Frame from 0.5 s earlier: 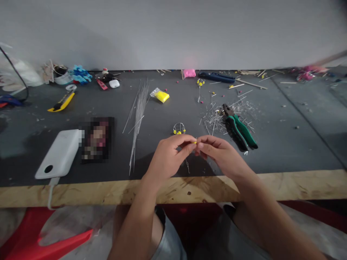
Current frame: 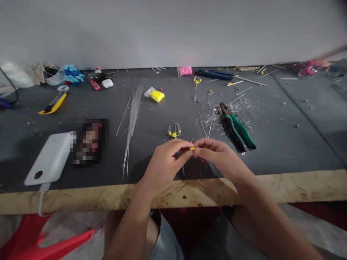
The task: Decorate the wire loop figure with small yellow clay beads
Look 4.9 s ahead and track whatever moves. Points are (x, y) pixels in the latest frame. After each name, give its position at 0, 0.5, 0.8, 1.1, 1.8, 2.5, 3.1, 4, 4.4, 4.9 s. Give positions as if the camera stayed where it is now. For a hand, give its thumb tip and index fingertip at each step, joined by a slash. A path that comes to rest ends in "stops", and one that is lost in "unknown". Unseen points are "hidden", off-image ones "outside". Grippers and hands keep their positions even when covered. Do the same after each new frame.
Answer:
small yellow clay lump: (192, 149) (190, 152) (188, 153) (189, 155) (171, 141) hidden hidden hidden (185, 145) hidden
left hand: (193, 150)/(195, 149) (189, 154)/(193, 154) (186, 157)/(192, 155) (186, 158)/(192, 156) (170, 145)/(173, 141) (178, 148)/(178, 148) (177, 148)/(175, 147) (191, 156)/(198, 154) (189, 149)/(191, 144) (183, 144)/(186, 142)
right hand: (194, 150)/(192, 151) (191, 152)/(190, 156) (189, 153)/(190, 158) (191, 156)/(191, 160) (193, 151)/(195, 155) (190, 149)/(190, 148) (192, 144)/(192, 147) (188, 151)/(190, 156) (187, 155)/(184, 150) (190, 148)/(192, 148)

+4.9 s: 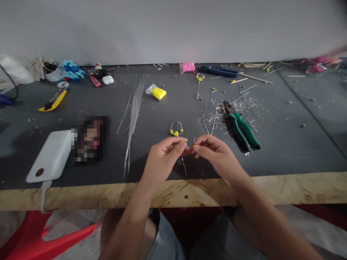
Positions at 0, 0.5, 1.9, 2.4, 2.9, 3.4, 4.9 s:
left hand: (186, 144)/(188, 141) (171, 137)/(173, 135) (156, 131)/(157, 131) (143, 118)/(145, 116) (204, 148)/(211, 146) (184, 139)/(192, 136) (198, 166)/(194, 130)
right hand: (193, 147)/(195, 147) (194, 145)/(195, 147) (192, 148)/(192, 148) (191, 147)/(191, 145) (187, 161)/(184, 165) (203, 146)/(198, 138) (215, 173)/(196, 142)

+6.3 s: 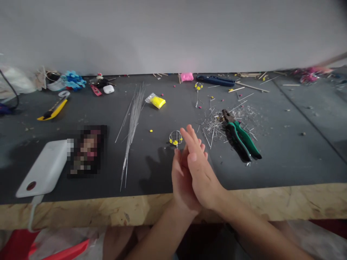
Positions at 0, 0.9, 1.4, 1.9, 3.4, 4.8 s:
left hand: (179, 149)/(193, 135) (170, 144)/(191, 138) (170, 148)/(193, 142) (166, 152)/(189, 141) (168, 149)/(189, 139) (170, 151)/(192, 140)
right hand: (185, 155)/(181, 130) (185, 172)/(179, 172) (184, 175)/(183, 173) (181, 178)/(184, 176) (184, 178)/(181, 179) (185, 179)/(186, 176)

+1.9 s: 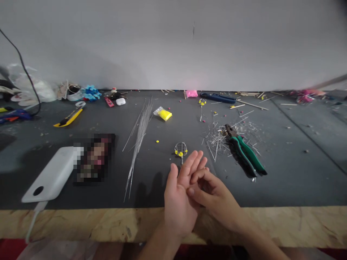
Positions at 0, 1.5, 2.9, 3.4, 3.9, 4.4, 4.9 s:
left hand: (174, 162)/(197, 152) (176, 159)/(197, 151) (178, 161)/(200, 151) (176, 158)/(196, 149) (178, 160)/(197, 150) (189, 160)/(200, 158) (185, 160)/(207, 156)
right hand: (189, 189)/(191, 188) (191, 189)/(188, 191) (192, 191)/(193, 188) (190, 191)/(191, 187) (191, 187)/(191, 182) (192, 185)/(190, 185) (191, 184)/(194, 181)

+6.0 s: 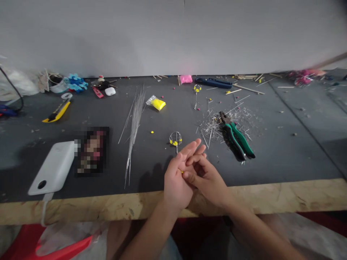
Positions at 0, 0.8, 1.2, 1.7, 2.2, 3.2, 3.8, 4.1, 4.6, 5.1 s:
left hand: (181, 153)/(196, 145) (176, 148)/(193, 142) (177, 150)/(197, 143) (175, 149)/(197, 141) (167, 149)/(195, 138) (175, 163)/(206, 146) (165, 155)/(199, 141) (163, 148)/(191, 135) (161, 145)/(187, 134) (160, 144)/(185, 134)
right hand: (183, 173)/(186, 167) (182, 172)/(186, 167) (184, 172)/(186, 166) (184, 171)/(189, 166) (184, 175)/(192, 166) (186, 180)/(189, 162) (185, 182)/(189, 164) (189, 178)/(192, 164) (188, 169)/(191, 165) (188, 174)/(190, 163)

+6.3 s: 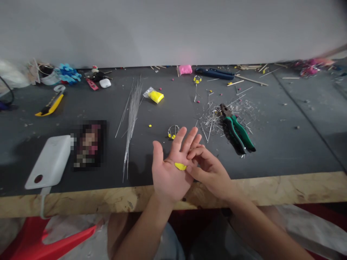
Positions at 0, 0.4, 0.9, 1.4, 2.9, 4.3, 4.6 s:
left hand: (157, 140)/(184, 129) (157, 140)/(184, 129) (156, 141)/(185, 130) (155, 144)/(190, 132) (156, 144)/(190, 132) (160, 139)/(195, 129) (160, 141)/(194, 131)

